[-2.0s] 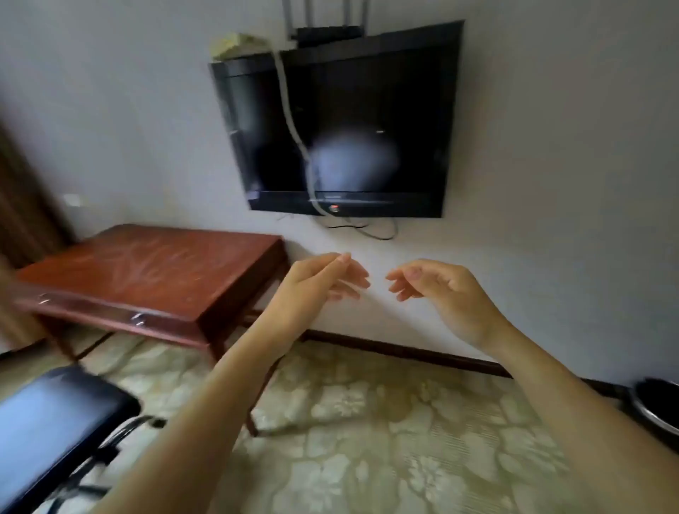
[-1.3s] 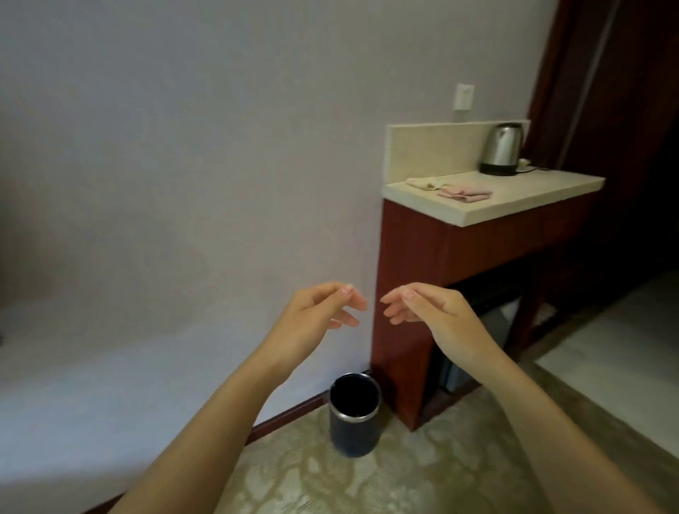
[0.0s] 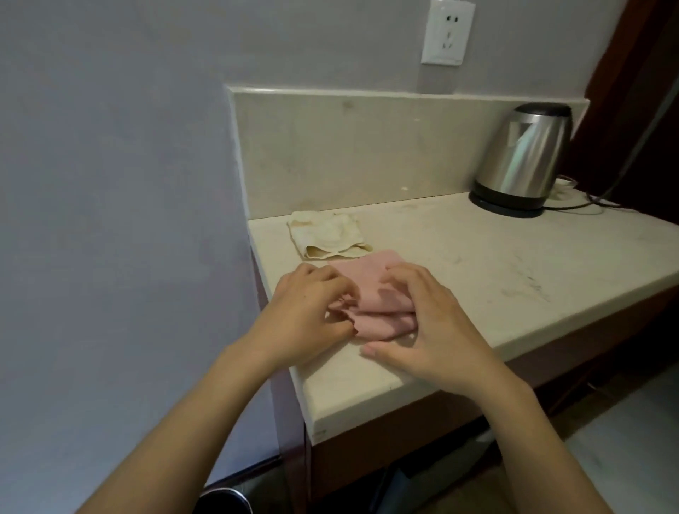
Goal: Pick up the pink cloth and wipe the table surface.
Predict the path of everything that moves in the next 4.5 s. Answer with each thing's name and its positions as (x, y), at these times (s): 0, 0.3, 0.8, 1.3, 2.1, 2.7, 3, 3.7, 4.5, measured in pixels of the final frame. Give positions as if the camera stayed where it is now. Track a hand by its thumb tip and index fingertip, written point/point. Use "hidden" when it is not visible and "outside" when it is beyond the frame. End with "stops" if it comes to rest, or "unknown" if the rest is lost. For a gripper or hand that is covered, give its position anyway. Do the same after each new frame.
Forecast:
left hand: (356, 310)/(365, 287) (336, 297)/(340, 288) outside unknown
right hand: (356, 348)/(371, 277) (369, 315)/(363, 287) outside unknown

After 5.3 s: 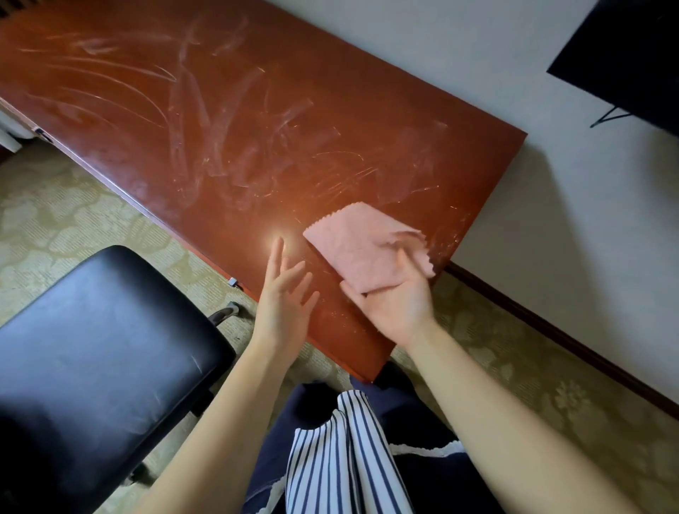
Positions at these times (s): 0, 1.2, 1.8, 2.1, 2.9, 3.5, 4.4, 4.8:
pink cloth: (368, 247) (397, 267) (380, 303) (446, 241) (403, 304) (419, 242) (304, 253) (345, 291)
left hand: (311, 269)/(289, 236) (307, 322)/(288, 303) (317, 309)/(276, 300) (318, 316)/(286, 301) (310, 313)/(284, 301) (300, 320)/(287, 308) (254, 289)/(245, 283) (278, 270)/(262, 255)
right hand: (393, 242)/(365, 241) (403, 276)/(420, 239) (385, 336)/(363, 312) (454, 263)/(434, 234) (403, 339)/(382, 313) (397, 259)/(399, 229) (285, 286)/(268, 256) (334, 324)/(323, 298)

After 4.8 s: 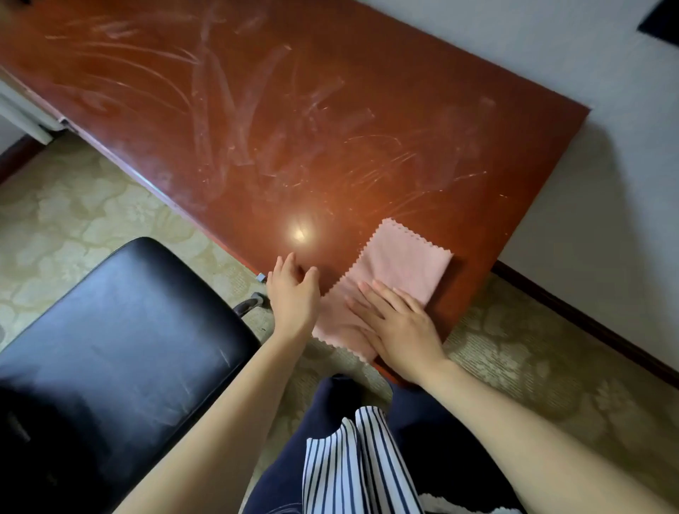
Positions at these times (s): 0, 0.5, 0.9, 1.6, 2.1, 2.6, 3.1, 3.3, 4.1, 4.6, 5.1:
pink cloth: (382, 288) (502, 188) (460, 195) (481, 157) (407, 231) (514, 179) (517, 203) (501, 253) (507, 209) (508, 182) (498, 109)
left hand: (311, 266)/(293, 249) (394, 257)/(353, 233) (391, 259)/(344, 237) (379, 260)/(350, 237) (368, 268)/(351, 237) (377, 266)/(350, 236) (444, 243)/(437, 205) (444, 243)/(436, 208) (439, 247)/(437, 210) (447, 210)/(442, 178) (450, 203)/(447, 169)
right hand: (370, 324)/(358, 295) (483, 211)/(476, 183) (442, 224)/(428, 204) (460, 186)/(450, 162) (402, 274)/(378, 252) (498, 204)/(492, 177) (497, 231)/(492, 204) (503, 292)/(489, 260) (494, 232)/(491, 201) (487, 199)/(489, 163) (469, 128)/(472, 101)

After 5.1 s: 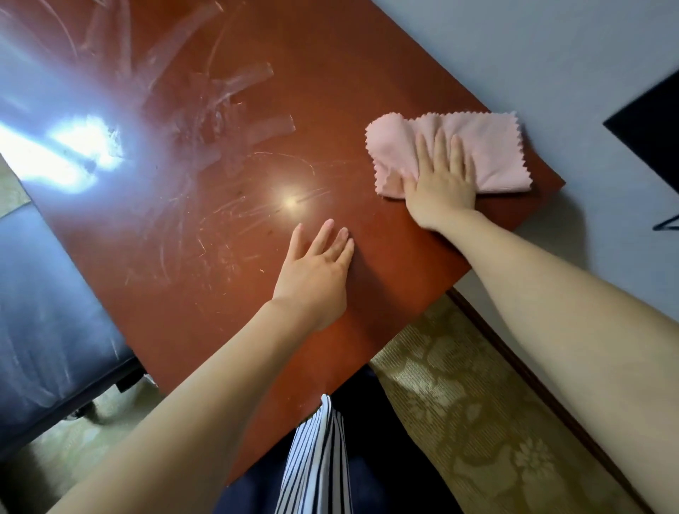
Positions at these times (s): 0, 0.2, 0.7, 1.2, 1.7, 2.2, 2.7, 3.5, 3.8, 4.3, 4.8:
pink cloth: (448, 154) (418, 191) (429, 198) (376, 144) (386, 224) (441, 141) (381, 234) (223, 248) (250, 311) (210, 290) (159, 257)
left hand: (342, 269)/(354, 223) (342, 267)/(354, 225) (326, 297)/(341, 251) (323, 296)/(342, 250) (325, 300)/(341, 251) (319, 298)/(340, 249) (302, 308)/(325, 274) (123, 308)/(121, 311) (128, 311)/(161, 303) (104, 311)/(156, 302) (114, 312)/(125, 312)
right hand: (407, 170)/(422, 135) (384, 214)/(393, 175) (407, 218)/(407, 180) (347, 172)/(347, 133) (371, 258)/(360, 224) (408, 163)/(418, 125) (351, 282)/(353, 236) (201, 290)/(192, 245) (234, 362)/(228, 312) (193, 338)/(176, 297) (149, 303)/(130, 261)

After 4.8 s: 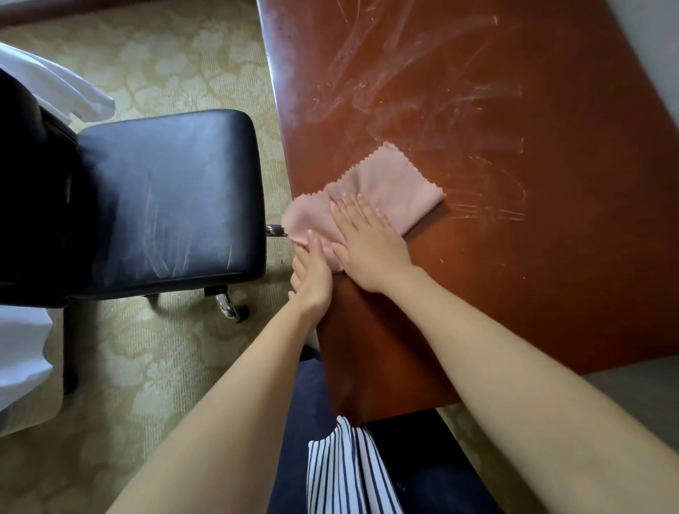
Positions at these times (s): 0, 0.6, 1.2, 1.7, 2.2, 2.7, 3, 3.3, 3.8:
pink cloth: (362, 207) (494, 235) (448, 244) (529, 246) (551, 195) (413, 274) (377, 284) (352, 279) (373, 323)
left hand: (306, 233)/(296, 236) (316, 231)/(294, 235) (317, 231)/(292, 235) (319, 232)/(292, 236) (322, 231)/(292, 236) (323, 232)/(296, 235) (335, 226)/(304, 224) (359, 251)/(346, 239) (378, 285)/(390, 288)
right hand: (334, 240)/(335, 198) (457, 259)/(460, 224) (417, 272)/(419, 242) (499, 265)/(500, 232) (507, 206)/(524, 175) (370, 283)/(386, 252) (366, 263)/(358, 256) (380, 261)/(374, 247) (390, 308)/(372, 290)

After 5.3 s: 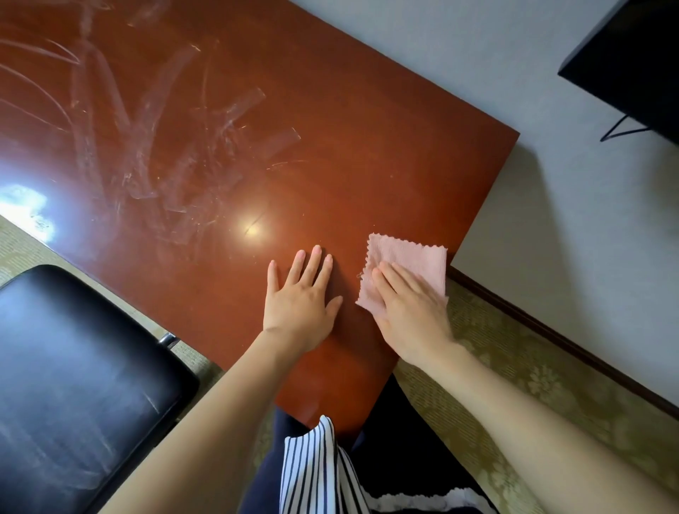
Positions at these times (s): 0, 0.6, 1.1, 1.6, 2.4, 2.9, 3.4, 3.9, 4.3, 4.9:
pink cloth: (403, 277) (392, 191) (402, 212) (429, 116) (472, 164) (417, 117) (332, 265) (330, 166) (251, 253) (320, 176)
left hand: (340, 287)/(328, 246) (337, 277)/(327, 245) (362, 225)/(351, 195) (374, 200)/(357, 176) (357, 211)/(358, 174) (371, 215)/(357, 182) (212, 297)/(166, 282) (141, 324)/(167, 324) (141, 315)/(161, 312) (150, 306)/(160, 313)
right hand: (375, 302)/(376, 265) (354, 222)/(367, 188) (372, 243)/(376, 207) (397, 136)/(405, 108) (448, 178)/(448, 162) (387, 137)/(390, 110) (322, 308)/(303, 274) (296, 193)/(304, 159) (230, 294)/(225, 258) (291, 198)/(299, 178)

